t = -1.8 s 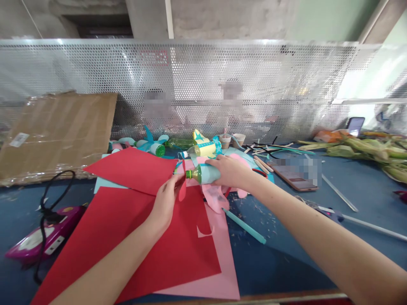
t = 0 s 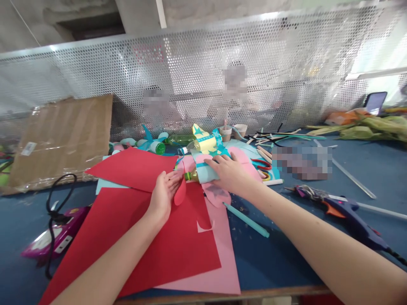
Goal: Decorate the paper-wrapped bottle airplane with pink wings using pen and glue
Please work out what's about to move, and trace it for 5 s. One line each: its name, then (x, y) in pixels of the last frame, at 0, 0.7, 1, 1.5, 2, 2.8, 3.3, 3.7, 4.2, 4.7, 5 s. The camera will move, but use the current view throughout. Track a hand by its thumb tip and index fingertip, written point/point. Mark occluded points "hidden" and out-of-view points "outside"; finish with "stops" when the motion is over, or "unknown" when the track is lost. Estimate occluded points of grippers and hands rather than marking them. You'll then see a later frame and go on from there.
left hand: (166, 172)/(180, 171) (173, 173)/(182, 174) (179, 172)/(181, 174) (181, 174)/(182, 174) (184, 174)/(182, 175) (182, 175)/(182, 173) (183, 176)/(186, 172) (177, 174)/(185, 171) stops

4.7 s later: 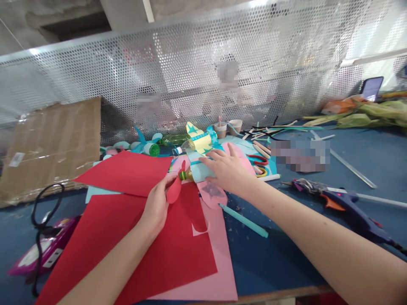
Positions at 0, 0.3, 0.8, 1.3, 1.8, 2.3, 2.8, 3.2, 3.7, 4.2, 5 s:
dark blue hot glue gun: (342, 202) (342, 202) (342, 202) (342, 202) (342, 202) (342, 202) (342, 202) (339, 203) (337, 203) (359, 203) (185, 162)
left hand: (171, 177)/(178, 174) (172, 176)/(178, 173) (175, 175)/(179, 172) (174, 174)/(180, 172) (174, 176)/(180, 174) (180, 173)/(181, 173) (175, 173)/(175, 171) (175, 172)/(175, 170) (182, 176)/(179, 174) (178, 174)/(178, 170) (181, 175)/(180, 171)
right hand: (208, 176)/(200, 161) (210, 175)/(201, 162) (212, 174)/(201, 161) (212, 171)/(201, 162) (212, 170)/(200, 162) (212, 173)/(201, 161) (211, 174)/(201, 159) (272, 182)/(276, 182) (320, 200)/(345, 203) (311, 199)/(293, 206) (185, 175)/(194, 172)

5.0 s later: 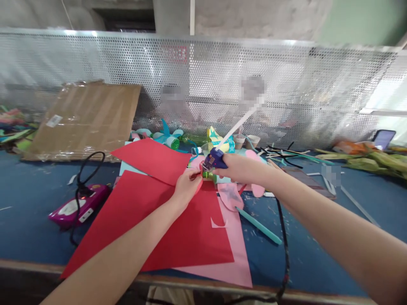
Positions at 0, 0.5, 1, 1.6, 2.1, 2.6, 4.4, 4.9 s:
dark blue hot glue gun: (215, 159) (209, 159) (202, 159) (200, 161) (201, 158) (208, 156) hidden (386, 221)
right hand: (214, 170)/(219, 170) (210, 169)/(214, 169) (208, 171)/(209, 172) (213, 173)/(211, 175) (210, 170)/(210, 172) (209, 170)/(213, 171) unknown

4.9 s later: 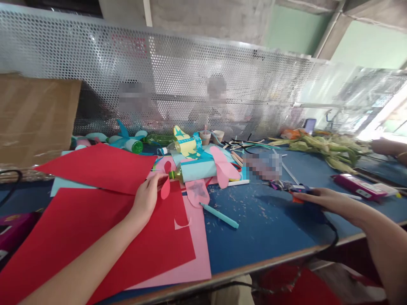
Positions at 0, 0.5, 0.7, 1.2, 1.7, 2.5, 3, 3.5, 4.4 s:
blue paper-wrapped bottle airplane with pink wings: (198, 169) (198, 169) (198, 169) (188, 172) (189, 172) (188, 172) (188, 173) (188, 164) (183, 163)
red paper propeller: (166, 181) (166, 183) (165, 182) (167, 179) (173, 175) (169, 179) (167, 182) (166, 173) (163, 178)
dark blue hot glue gun: (301, 194) (293, 199) stops
right hand: (293, 190)/(293, 205) (292, 191)/(312, 199) (236, 176)/(239, 176) (193, 175)/(187, 165) (195, 173)/(187, 166) (196, 174)/(186, 166) (195, 180)/(186, 165) (189, 172)/(180, 159) (191, 167)/(174, 159)

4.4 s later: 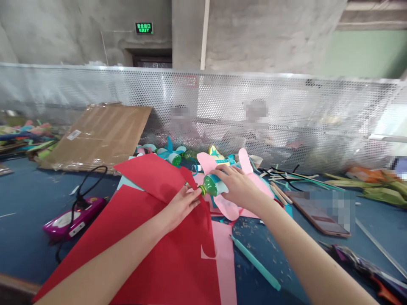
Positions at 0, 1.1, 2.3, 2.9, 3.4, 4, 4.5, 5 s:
blue paper-wrapped bottle airplane with pink wings: (219, 182) (214, 189) (217, 173) (214, 174) (214, 173) (230, 165) stops
red paper propeller: (199, 193) (204, 216) (214, 203) (210, 206) (211, 206) (221, 195) stops
left hand: (201, 187)/(198, 186) (189, 179)/(202, 188) (196, 190)/(208, 180) (214, 206)/(204, 180) (215, 210)/(207, 187) (207, 207)/(210, 209) (212, 208)/(213, 209) (210, 206)/(208, 204)
right hand: (226, 188)/(211, 176) (221, 189)/(227, 195) (216, 172)/(218, 179) (213, 174)/(215, 179) (211, 174)/(214, 179) (225, 168)/(228, 169) stops

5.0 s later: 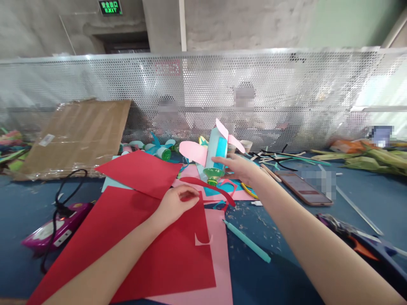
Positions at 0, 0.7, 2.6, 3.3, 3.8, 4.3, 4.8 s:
blue paper-wrapped bottle airplane with pink wings: (216, 154) (207, 160) (206, 183) (207, 181) (208, 185) stops
red paper propeller: (211, 186) (203, 194) (234, 171) (235, 182) (237, 170) (238, 174) (238, 174)
teal pen: (248, 241) (248, 241) (248, 241) (280, 241) (251, 189) (238, 200) (238, 199)
left hand: (200, 197)/(198, 196) (205, 197)/(193, 184) (179, 174)/(177, 169) (201, 205)/(220, 201) (213, 218)/(219, 218) (225, 235)/(218, 226) (226, 234)/(219, 226)
right hand: (210, 160)/(216, 159) (201, 165)/(208, 163) (231, 202)/(228, 201) (282, 246)/(272, 232) (232, 182)/(234, 186) (228, 191)/(238, 200) (228, 194)/(235, 199)

